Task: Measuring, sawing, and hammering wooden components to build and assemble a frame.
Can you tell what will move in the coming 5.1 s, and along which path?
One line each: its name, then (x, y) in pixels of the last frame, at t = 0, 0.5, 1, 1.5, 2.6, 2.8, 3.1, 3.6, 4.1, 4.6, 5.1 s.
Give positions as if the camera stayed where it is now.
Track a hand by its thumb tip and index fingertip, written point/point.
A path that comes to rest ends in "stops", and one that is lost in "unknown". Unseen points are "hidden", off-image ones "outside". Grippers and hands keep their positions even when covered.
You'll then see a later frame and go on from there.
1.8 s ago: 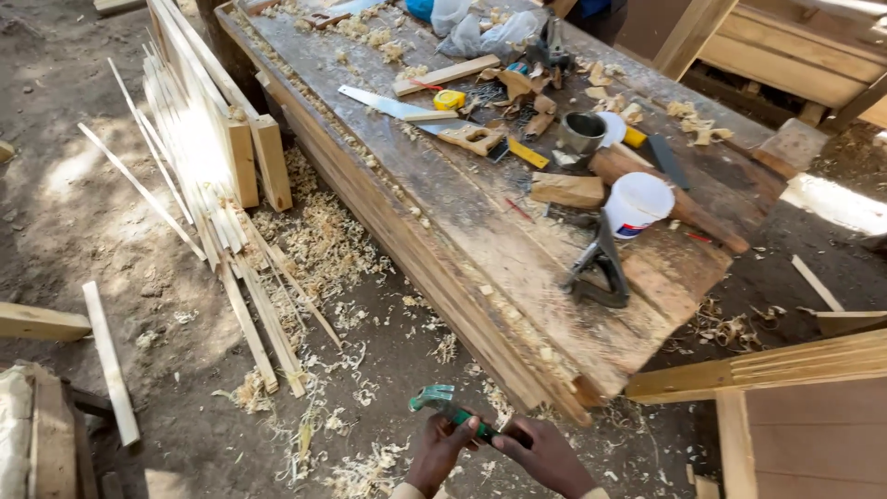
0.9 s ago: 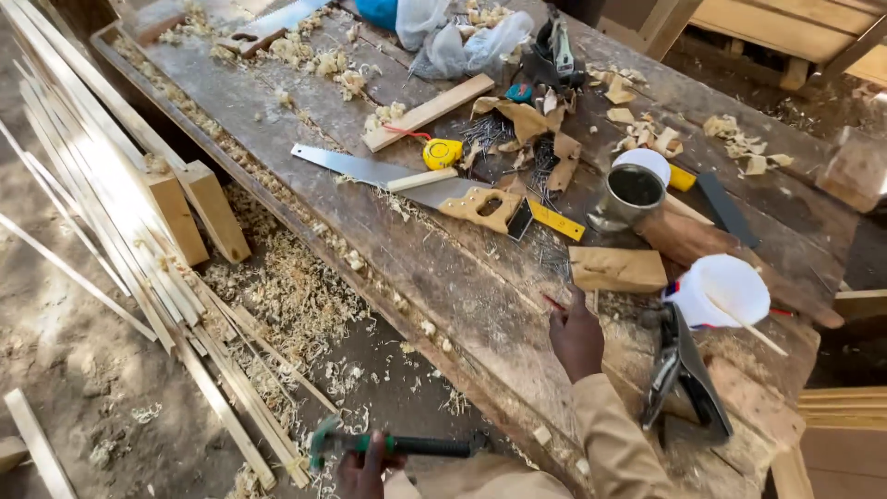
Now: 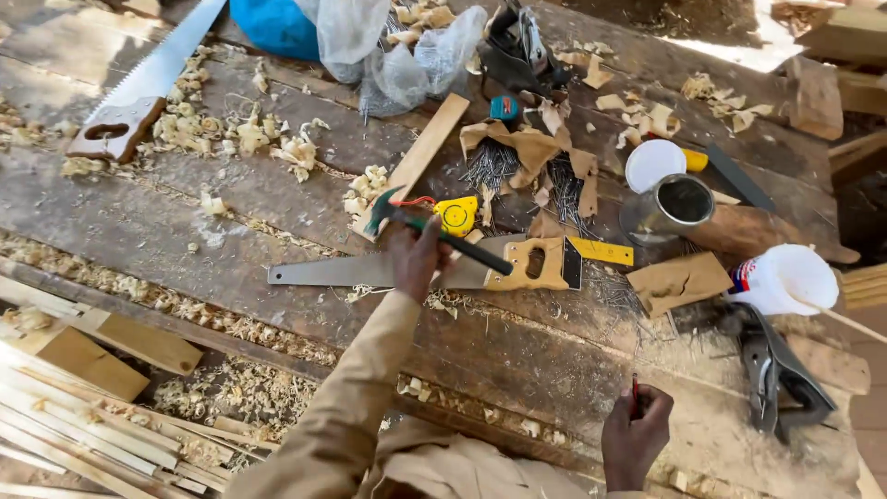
green and black claw hammer: (432, 231) (509, 197) (556, 204) stops
hand saw with light wooden handle: (450, 270) (450, 270) (427, 252) (403, 258) (368, 247) stops
dark metal hand plane: (776, 371) (776, 371) (776, 371) (776, 371) (776, 371) (776, 371) (776, 371) (767, 355) (762, 348) (746, 316) (729, 319)
left hand: (435, 218)/(441, 239) (514, 192)/(515, 203) (526, 281)/(542, 265) (514, 283)/(521, 268) (408, 368)/(420, 368) (372, 390)/(392, 379) (364, 388)/(383, 378) (368, 394)/(388, 386) (392, 363)/(411, 368) (392, 374)/(413, 366) (347, 389)/(353, 401)
right hand: (629, 388)/(636, 390) (632, 395)/(633, 397) (630, 387)/(630, 392) (742, 421)/(757, 428) (667, 383)/(666, 390) (691, 389)/(690, 396) (707, 395)/(706, 403) (790, 399)/(784, 410) (763, 386)/(777, 401) (742, 370)/(737, 368) (672, 366)/(657, 372)

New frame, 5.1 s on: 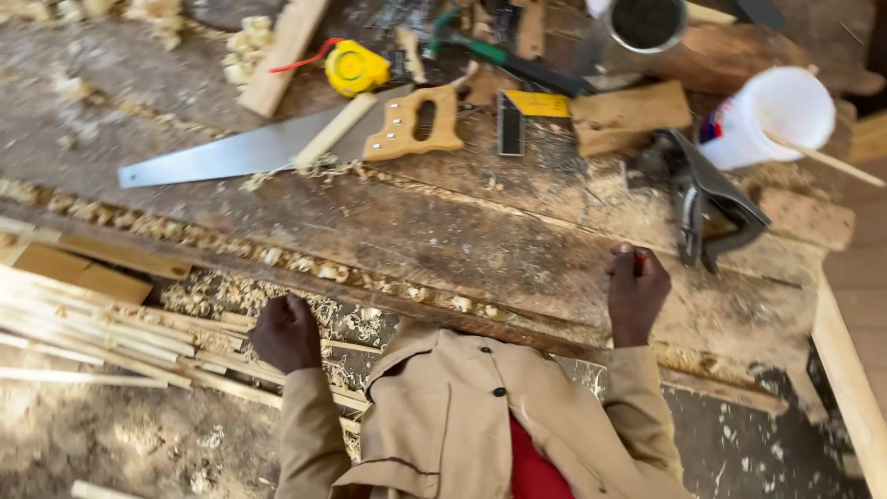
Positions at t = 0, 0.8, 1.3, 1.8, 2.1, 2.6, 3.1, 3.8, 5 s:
red pencil: hidden (527, 277) (568, 262) (575, 241) (636, 268) hidden hidden hidden (576, 246)
short pale wood strip: (334, 130) (370, 111) (507, 224) (503, 237) (508, 240) (519, 245) (450, 211) (404, 212) (477, 217)
small yellow try square with black handle: (524, 108) (524, 108) (524, 108) (524, 108) (524, 108) (524, 108) (524, 108) (524, 108) (540, 230)
left hand: (285, 296)/(295, 306) (366, 128)/(364, 120) (494, 214)/(511, 205) (524, 281)/(539, 273) unknown
right hand: (629, 246)/(614, 252) (510, 268)/(516, 280) (547, 254)/(541, 254) (561, 236)/(553, 238) (626, 259)/(606, 260) (561, 257)/(554, 254) (468, 236)/(478, 188) (561, 144)/(568, 130) (555, 242)/(559, 238)

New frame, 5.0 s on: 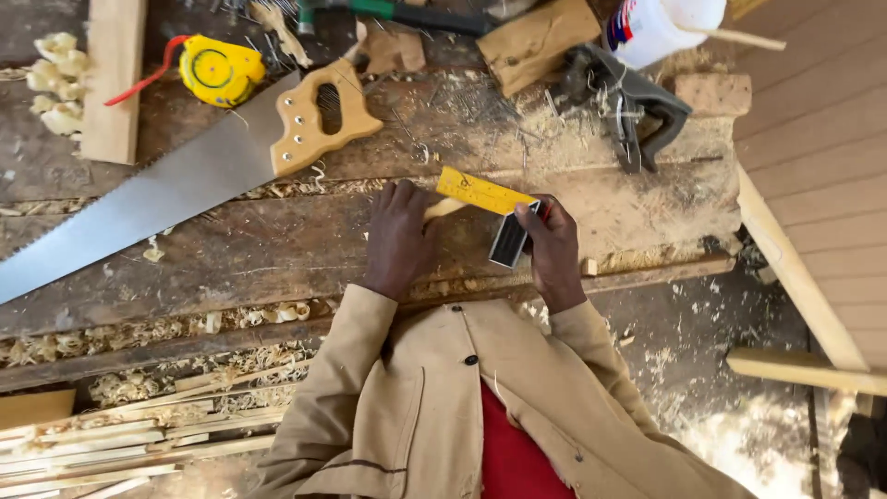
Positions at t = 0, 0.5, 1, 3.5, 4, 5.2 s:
red pencil: (541, 209) (475, 227) (500, 198) hidden (554, 198) (471, 213)
short pale wood strip: (434, 212) (453, 213) (453, 207) (418, 227) (426, 226) (439, 226)
small yellow try square with black handle: (499, 202) (443, 204) (437, 199) hidden (517, 194) (433, 213)
left hand: (442, 223)/(432, 205) (458, 260)/(442, 206) (448, 250)/(442, 227) (406, 240)/(411, 221) (420, 239)/(422, 218) (456, 259)/(431, 214)
right hand: (520, 213)/(521, 206) (453, 234)/(469, 230) (491, 202)/(487, 206) unknown

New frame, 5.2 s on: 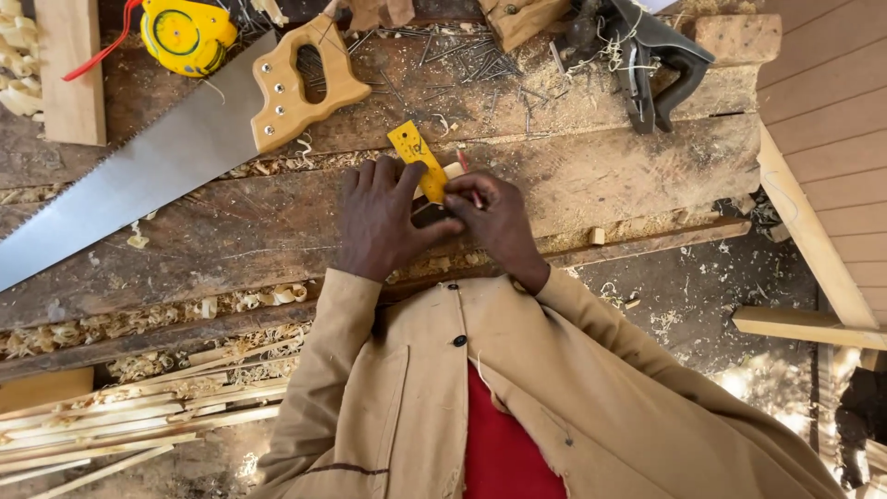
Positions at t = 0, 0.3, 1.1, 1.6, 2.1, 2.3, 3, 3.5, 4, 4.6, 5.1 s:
red pencil: (464, 166) (493, 161) (455, 180) (472, 173) (455, 185) (461, 187) (481, 170) (501, 158) (481, 192) (471, 185) (464, 179)
short pale wood strip: (430, 182) (441, 173) (438, 169) (416, 195) (410, 197) (419, 193) (453, 178) stops
small yellow try square with black handle: (423, 169) (419, 167) (415, 162) (430, 172) (430, 165) (427, 168) (446, 162) stops
left hand: (450, 218)/(420, 168) (435, 227)/(427, 190) (433, 226)/(425, 193) (422, 216)/(415, 182) (410, 208)/(406, 189) (419, 217)/(423, 181) (439, 217)/(432, 192) (435, 217)/(430, 197) stops
right hand: (451, 196)/(449, 187) (487, 168)/(477, 145) (463, 191)/(447, 173) (457, 208)/(469, 207) (446, 209)/(453, 200) (449, 228)/(446, 202) (470, 229)/(469, 185) (493, 190)/(484, 162) (481, 198)/(474, 185) stops

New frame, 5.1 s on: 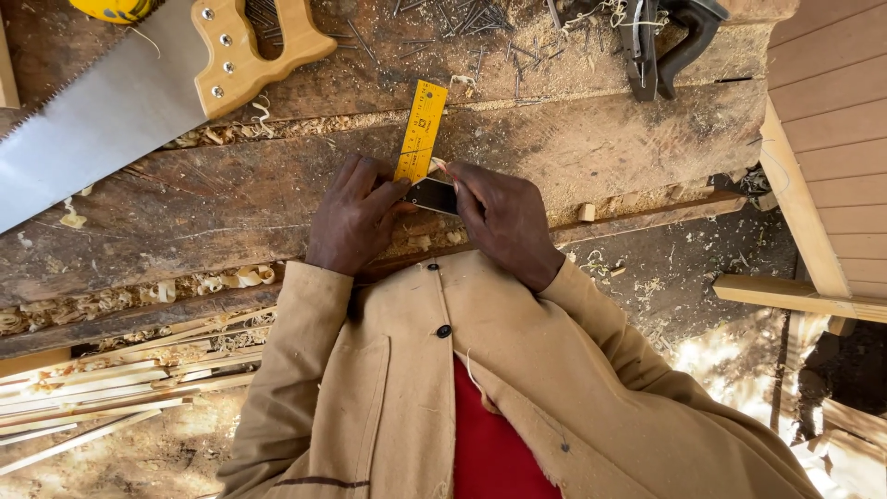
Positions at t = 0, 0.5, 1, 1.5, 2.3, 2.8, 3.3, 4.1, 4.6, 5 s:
red pencil: (445, 169) (447, 169) (449, 169) (451, 106) (453, 20) stops
hand saw with light wooden handle: (116, 116) (116, 116) (116, 116) (116, 116) (116, 116) (116, 116) (116, 116) (97, 85) (105, 136) (601, 220)
short pale wood strip: (434, 166) (435, 163) (435, 166) hidden hidden (410, 162) (395, 172) (394, 156) (430, 178) (456, 194)
small yellow try square with black handle: (419, 146) (424, 146) (429, 149) (428, 139) outside stops
dark metal hand plane: (663, 36) (663, 36) (663, 36) (663, 36) (663, 36) (663, 36) (580, 0) outside stops
left hand: (411, 205)/(407, 186) (413, 205)/(408, 182) (414, 211)/(408, 188) (400, 196)/(394, 163) (397, 164)/(386, 162) (397, 169)/(382, 164) (392, 186)/(378, 174) (389, 195)/(375, 168) (402, 205)/(392, 168) (445, 207)/(443, 184)
right hand: (459, 186)/(451, 168) (453, 190)/(445, 171) (453, 192)/(446, 174) (452, 208)/(452, 153) outside unknown

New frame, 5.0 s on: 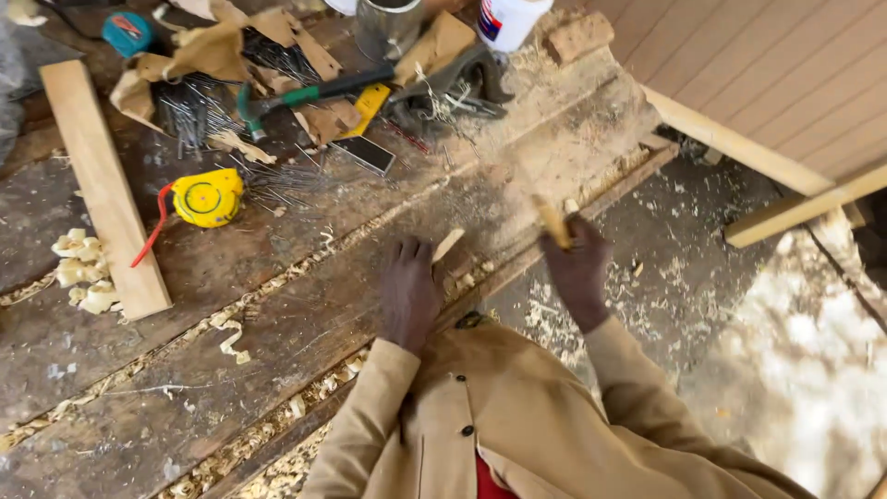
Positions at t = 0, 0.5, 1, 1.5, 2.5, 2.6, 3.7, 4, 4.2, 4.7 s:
hand saw with light wooden handle: (550, 218) (668, 213) (666, 250) (694, 133) (673, 121) (670, 122) (676, 93) (680, 86) (708, 49) (707, 29)
short pale wood strip: (443, 248) (474, 225) (538, 160) (629, 58) (647, 63) (649, 63) (642, 57) (642, 57) (640, 63) (647, 37)
left hand: (440, 261)/(431, 246) (467, 239)/(461, 226) (532, 175)/(528, 158) (623, 73)/(631, 48) (639, 69)/(661, 50) (642, 67)/(664, 49) (639, 57)/(662, 38) (641, 60)/(661, 38) (638, 62)/(645, 16) (634, 58)/(643, 13)
right hand: (541, 232)/(551, 240) (636, 319)/(632, 328) (667, 341)/(662, 350) (727, 217)/(716, 211) (703, 185)/(700, 172) (705, 186)/(701, 173) (699, 158)/(695, 145) (700, 148)/(700, 136) (711, 102)/(711, 90) (705, 99)/(699, 91)

